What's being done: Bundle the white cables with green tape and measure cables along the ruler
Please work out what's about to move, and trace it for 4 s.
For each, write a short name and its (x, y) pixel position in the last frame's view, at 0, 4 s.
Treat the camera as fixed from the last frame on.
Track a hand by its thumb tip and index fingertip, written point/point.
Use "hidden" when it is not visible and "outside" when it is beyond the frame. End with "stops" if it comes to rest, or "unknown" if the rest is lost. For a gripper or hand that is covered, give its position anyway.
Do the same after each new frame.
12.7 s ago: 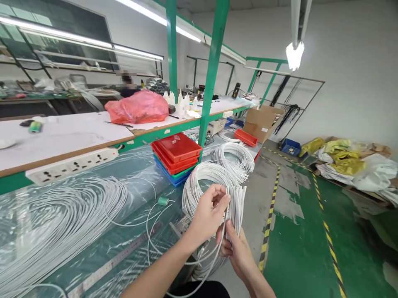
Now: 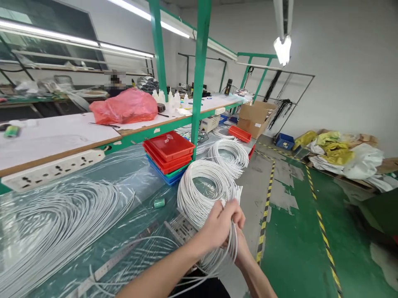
thick bundle of white cables: (225, 247) (264, 251)
left hand: (238, 201)/(233, 223) (160, 225)/(163, 230)
right hand: (222, 217)/(224, 223) (255, 220)/(266, 245)

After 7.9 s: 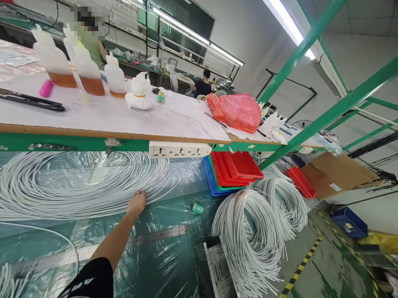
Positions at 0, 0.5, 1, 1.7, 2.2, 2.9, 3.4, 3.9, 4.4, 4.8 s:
single white cable: hidden (137, 206) outside outside outside outside outside outside outside hidden
left hand: (146, 196)/(146, 196) (152, 190)/(151, 189) outside outside outside outside outside outside outside outside

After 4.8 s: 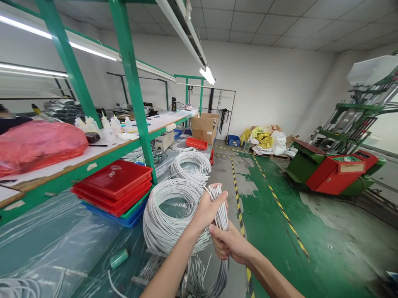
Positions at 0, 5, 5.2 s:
thick bundle of white cables: (223, 236) hidden (213, 237)
left hand: (228, 191)/(221, 185) (163, 294)/(173, 287) (201, 257)/(207, 257)

